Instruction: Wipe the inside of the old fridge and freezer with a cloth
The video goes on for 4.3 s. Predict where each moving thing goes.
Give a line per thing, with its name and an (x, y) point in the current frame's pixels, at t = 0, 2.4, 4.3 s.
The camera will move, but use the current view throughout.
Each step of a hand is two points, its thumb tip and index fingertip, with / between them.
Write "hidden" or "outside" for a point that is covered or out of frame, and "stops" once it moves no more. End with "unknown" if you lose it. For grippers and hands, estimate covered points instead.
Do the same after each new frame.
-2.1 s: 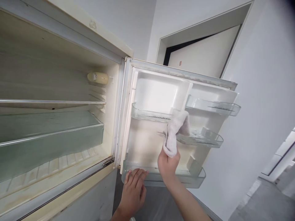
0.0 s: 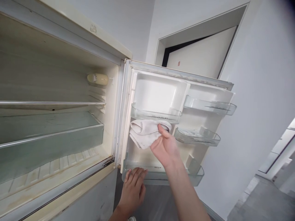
white cleaning cloth: (147, 132) (218, 95) hidden
right hand: (157, 124)/(153, 122) (229, 94)/(227, 96) unknown

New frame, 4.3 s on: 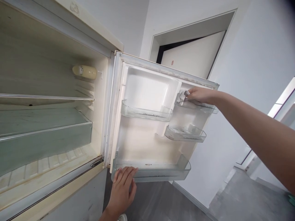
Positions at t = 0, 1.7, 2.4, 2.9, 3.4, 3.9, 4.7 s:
white cleaning cloth: hidden hidden (200, 98) (208, 109) (221, 117) (199, 118) (183, 118)
fridge door with clear shelves: (158, 118) (160, 119) (159, 119) (159, 119) (161, 120) (161, 119) (164, 120)
left hand: (131, 180)/(138, 167) (131, 181)/(136, 172) (130, 180)/(136, 169) (129, 180)/(136, 169) (128, 182)/(135, 170) (127, 181)/(134, 170) (126, 182)/(133, 174)

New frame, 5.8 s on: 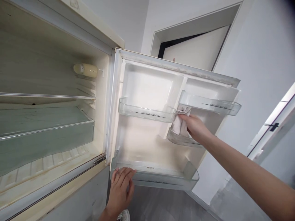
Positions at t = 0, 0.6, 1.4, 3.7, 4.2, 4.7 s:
white cleaning cloth: hidden (184, 127) (187, 133) (209, 131) (218, 141) (215, 145)

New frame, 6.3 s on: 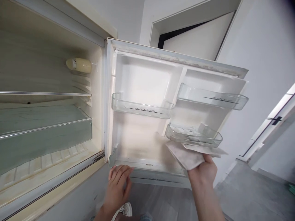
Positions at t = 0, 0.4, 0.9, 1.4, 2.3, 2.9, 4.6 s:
white cleaning cloth: hidden (165, 146) (212, 163) (184, 156) (203, 143) (183, 127) (161, 136)
fridge door with clear shelves: (164, 114) (165, 114) (165, 115) (166, 115) (167, 115) (166, 115) (170, 117)

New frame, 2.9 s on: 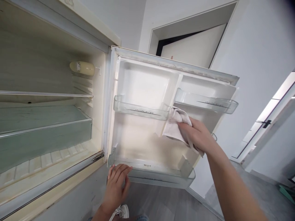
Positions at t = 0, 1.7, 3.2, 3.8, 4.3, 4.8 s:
white cleaning cloth: (179, 127) (158, 136) (132, 150) (138, 142) (145, 140) (163, 144)
right hand: (180, 123)/(179, 128) (151, 146)/(149, 134) (133, 155)/(122, 153) (140, 148)/(130, 141) (146, 147)/(136, 141) (169, 146)/(159, 140)

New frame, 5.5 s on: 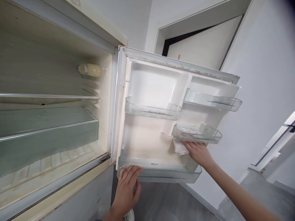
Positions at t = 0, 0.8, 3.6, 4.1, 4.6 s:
white cleaning cloth: (182, 146) (184, 158) (163, 160) (125, 178) (177, 190)
fridge door with clear shelves: (171, 117) (172, 117) (182, 124) (183, 126) (184, 124)
right hand: (192, 146)/(182, 140) (189, 161)/(187, 158) (166, 163)/(165, 164) (127, 188)/(120, 175) (186, 200)/(167, 194)

